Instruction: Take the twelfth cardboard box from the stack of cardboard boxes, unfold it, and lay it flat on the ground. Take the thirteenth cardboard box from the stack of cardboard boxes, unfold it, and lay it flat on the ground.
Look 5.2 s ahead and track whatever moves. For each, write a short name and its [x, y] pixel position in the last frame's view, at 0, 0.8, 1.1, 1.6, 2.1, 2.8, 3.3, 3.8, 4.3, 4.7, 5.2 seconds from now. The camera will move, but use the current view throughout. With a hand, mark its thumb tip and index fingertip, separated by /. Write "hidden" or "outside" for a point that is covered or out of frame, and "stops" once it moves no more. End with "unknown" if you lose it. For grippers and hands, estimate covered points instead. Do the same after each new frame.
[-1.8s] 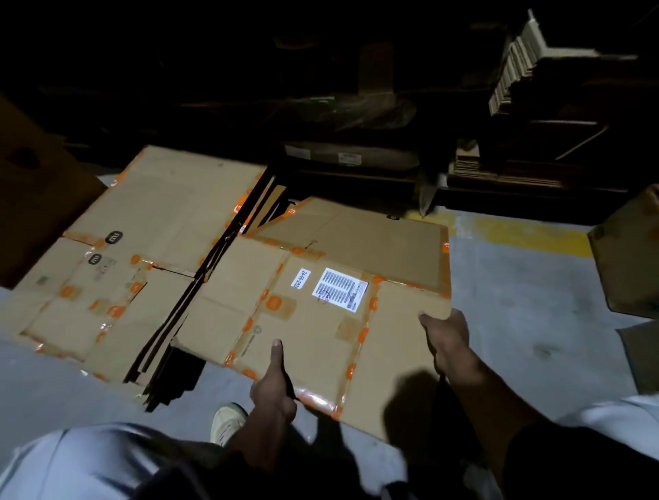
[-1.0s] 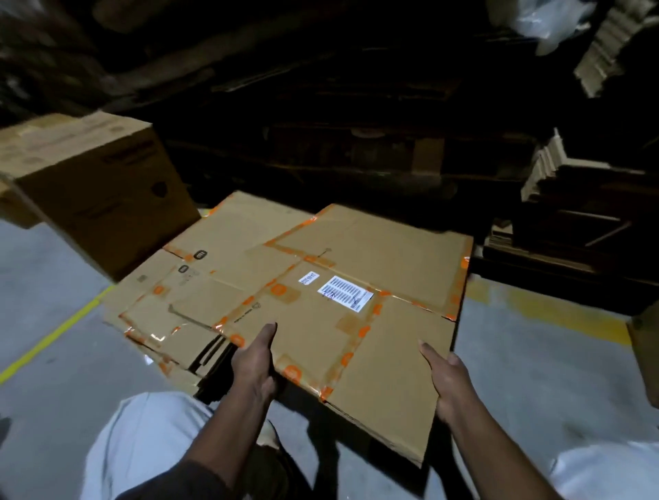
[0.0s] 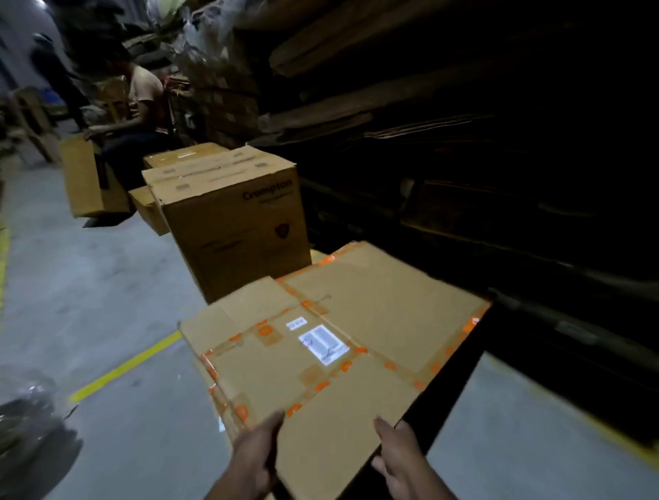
flattened cardboard box with orange tape and barcode label: [335, 345] [315, 341] [322, 349] hidden hidden hidden hidden hidden hidden hidden hidden
left hand: [288, 412]/[286, 409] [264, 461]/[249, 451] [300, 434]/[281, 419] [466, 424]/[450, 408] outside unknown
right hand: [375, 416]/[374, 414] [339, 423]/[350, 424] [354, 422]/[369, 411] [523, 474]/[510, 457] unknown

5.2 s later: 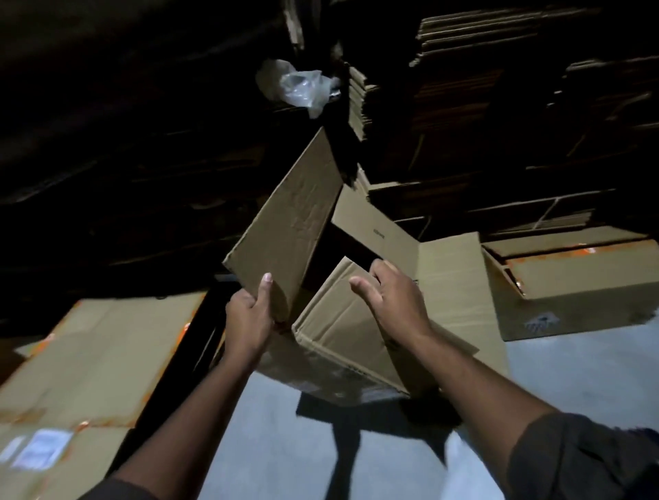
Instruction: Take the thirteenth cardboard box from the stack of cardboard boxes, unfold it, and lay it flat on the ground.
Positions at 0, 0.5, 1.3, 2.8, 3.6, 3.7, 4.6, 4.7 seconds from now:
cardboard box with yellow tape and long white label: [360, 299] [292, 380] [312, 385] [253, 384] [293, 365] [293, 369] [314, 428] [310, 429]
left hand: [266, 272]/[265, 307] [198, 383]/[182, 398] [277, 431]/[222, 379] [161, 426]/[185, 421] [267, 461]/[278, 474] [243, 447]/[250, 468] [247, 481]/[235, 483] [229, 471]/[222, 478]
right hand: [354, 278]/[374, 287] [278, 359]/[295, 358] [260, 355]/[284, 348] [306, 373]/[299, 401] [310, 381]/[301, 360] [321, 384]/[309, 363] [303, 443]/[311, 399] [293, 434]/[300, 390]

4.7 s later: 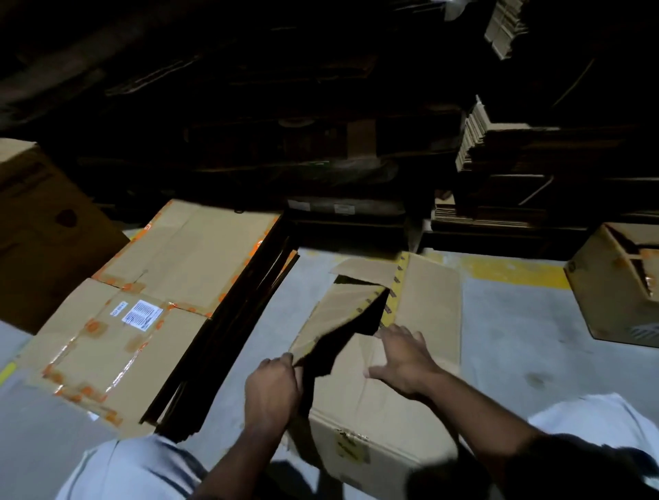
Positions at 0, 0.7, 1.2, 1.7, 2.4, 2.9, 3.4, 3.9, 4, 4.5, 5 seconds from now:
cardboard box with yellow tape and long white label: [371, 366] [342, 333] [371, 331] [354, 326] [328, 329] [326, 324] [322, 319] [338, 342] [353, 355] [347, 337] [349, 326]
left hand: [295, 380]/[290, 385] [239, 322]/[247, 342] [234, 316]/[239, 338] [214, 339]/[219, 341] [338, 355]/[310, 313] [328, 359]/[334, 312] [215, 288]/[235, 287] [285, 318]/[275, 318] [303, 350]/[276, 326] [286, 345]/[276, 381] [276, 311]/[278, 328]
right hand: [360, 368]/[371, 329] [334, 384]/[335, 365] [372, 405]/[378, 385] [465, 363]/[504, 325] [443, 328]/[436, 316] [398, 310]/[401, 280] [440, 348]/[429, 368] [454, 322]/[451, 321] [445, 329]/[439, 327] [468, 305]/[466, 305] [468, 300]/[450, 333]

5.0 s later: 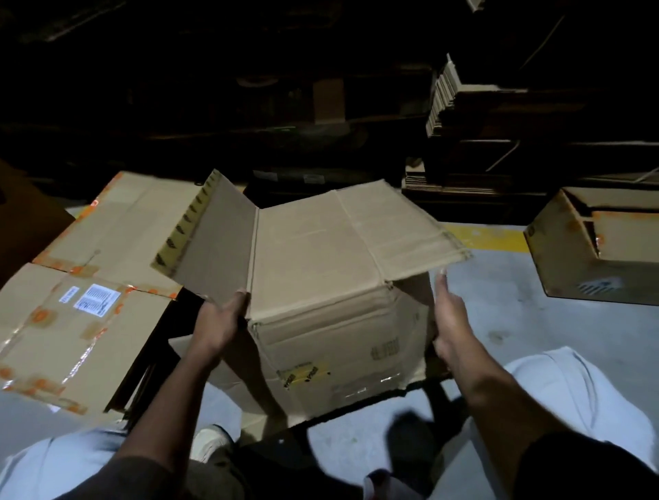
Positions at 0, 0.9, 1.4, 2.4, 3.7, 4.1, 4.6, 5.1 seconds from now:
cardboard box with yellow tape and long white label: [319, 299] [310, 298] [336, 314] [377, 315] [154, 175] [23, 197] [79, 265] [66, 268]
left hand: [242, 288]/[246, 305] [196, 272]/[205, 285] [262, 283]/[191, 261] [391, 399]/[380, 334] outside outside [75, 338]/[64, 344] [107, 341]/[100, 352]
right hand: [437, 267]/[419, 299] [409, 294]/[402, 309] [422, 310]/[438, 335] [459, 299]/[451, 299] [249, 193]/[242, 187] [106, 242]/[101, 234] [133, 307]/[125, 330] [107, 340]/[110, 354]

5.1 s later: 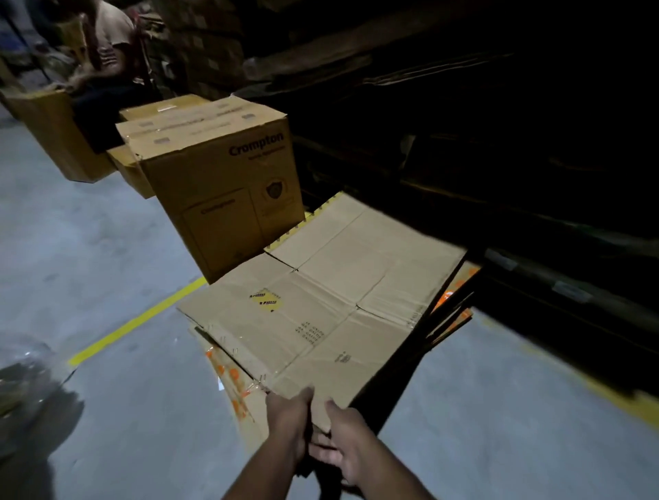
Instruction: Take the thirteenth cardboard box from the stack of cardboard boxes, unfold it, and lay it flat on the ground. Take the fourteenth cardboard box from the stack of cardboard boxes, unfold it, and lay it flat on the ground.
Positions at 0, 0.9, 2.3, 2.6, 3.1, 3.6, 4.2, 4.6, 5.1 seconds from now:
cardboard box with yellow tape and long white label: [324, 299] [342, 327] stops
cardboard box with orange tape and striped hazard label: outside outside outside outside outside outside outside outside [605, 492]
left hand: [314, 389]/[299, 392] [440, 352]/[411, 327] unknown
right hand: [324, 399]/[315, 411] [488, 375]/[482, 373] unknown

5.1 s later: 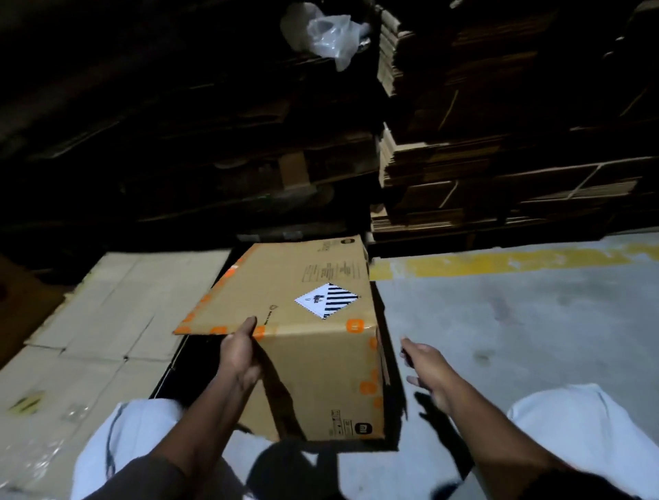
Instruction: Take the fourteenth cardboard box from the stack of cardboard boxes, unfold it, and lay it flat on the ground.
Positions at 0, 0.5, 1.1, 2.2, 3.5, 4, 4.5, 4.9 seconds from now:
cardboard box with orange tape and striped hazard label: [304, 330] [289, 353] [324, 323] [310, 352] [289, 369] [284, 366] [290, 346] [293, 341]
left hand: [259, 318]/[266, 319] [209, 366]/[226, 361] [276, 405]/[260, 381] [267, 390]/[262, 362] [244, 393]/[242, 367] [188, 415]/[160, 450] [331, 374]/[322, 350] [287, 363]/[308, 370]
right hand: [399, 336]/[397, 350] [333, 314]/[335, 342] [307, 351]/[322, 355] [293, 366]/[323, 344] [346, 383]/[346, 336] [364, 344]/[369, 364] [321, 355]/[323, 346] [299, 362]/[295, 356]

